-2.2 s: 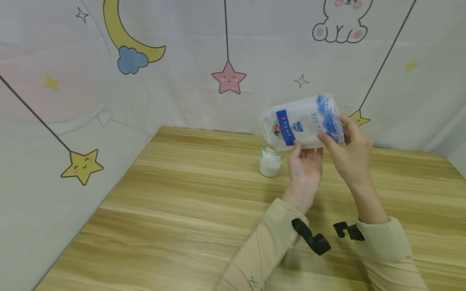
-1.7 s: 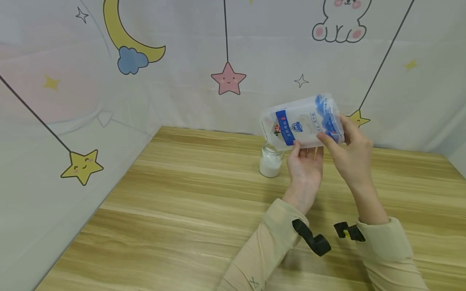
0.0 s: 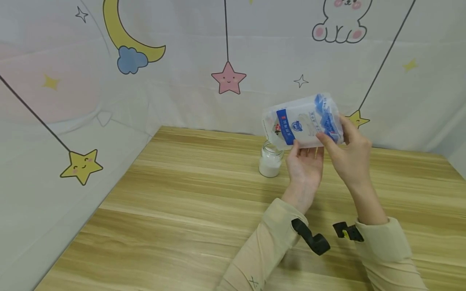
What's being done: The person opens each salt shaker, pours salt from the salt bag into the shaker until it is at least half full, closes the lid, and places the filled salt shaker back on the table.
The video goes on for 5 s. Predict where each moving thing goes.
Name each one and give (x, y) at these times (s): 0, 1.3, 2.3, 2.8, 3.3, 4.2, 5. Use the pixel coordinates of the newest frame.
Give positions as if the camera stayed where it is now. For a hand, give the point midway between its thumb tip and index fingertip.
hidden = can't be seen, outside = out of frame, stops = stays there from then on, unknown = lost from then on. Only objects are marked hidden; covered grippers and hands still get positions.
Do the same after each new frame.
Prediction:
white and blue salt bag: (302, 122) (303, 122) (301, 124) (304, 126) (307, 130) (313, 132) (318, 130)
right hand: (318, 125) (317, 125) (318, 128) (324, 126) (328, 125) (335, 122) (340, 124)

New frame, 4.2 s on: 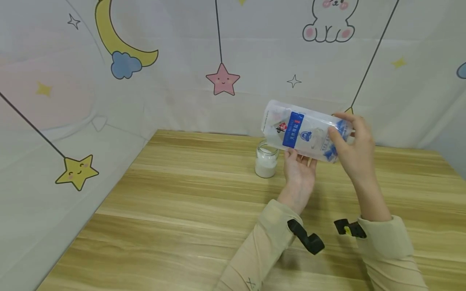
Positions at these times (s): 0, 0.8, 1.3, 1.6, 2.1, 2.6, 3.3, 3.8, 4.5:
white and blue salt bag: (305, 132) (310, 129) (310, 130) (311, 129) (316, 131) (318, 133) (321, 135) (324, 136) (327, 140)
left hand: (286, 144) (291, 141) (290, 141) (291, 140) (293, 140) (295, 140) (295, 140) (297, 139) (299, 139)
right hand: (327, 121) (331, 123) (332, 127) (333, 128) (332, 125) (335, 127) (339, 134) (341, 136) (342, 144)

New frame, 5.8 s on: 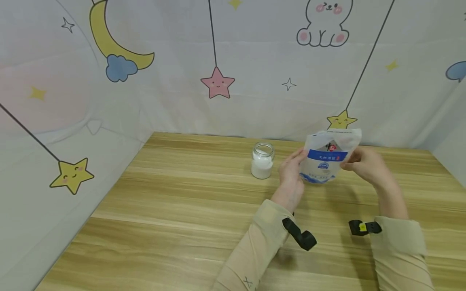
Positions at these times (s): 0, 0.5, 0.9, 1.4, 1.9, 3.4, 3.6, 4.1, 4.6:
left hand: (300, 148) (297, 150) (297, 150) (296, 150) (296, 149) (295, 145) (293, 143) (293, 139) (294, 133)
right hand: (335, 163) (336, 164) (336, 165) (334, 163) (333, 161) (335, 155) (339, 149) (351, 139) (350, 137)

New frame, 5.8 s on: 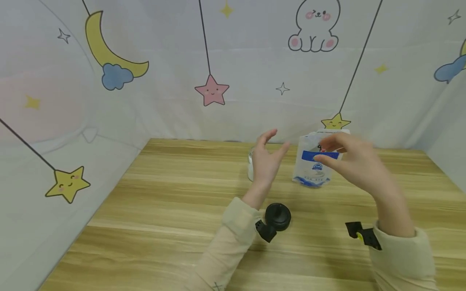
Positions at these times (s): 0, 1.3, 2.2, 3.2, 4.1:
left hand: (278, 136) (263, 142) (261, 147) (259, 151) (258, 157)
right hand: (311, 152) (277, 191) (271, 204) (269, 215) (269, 217)

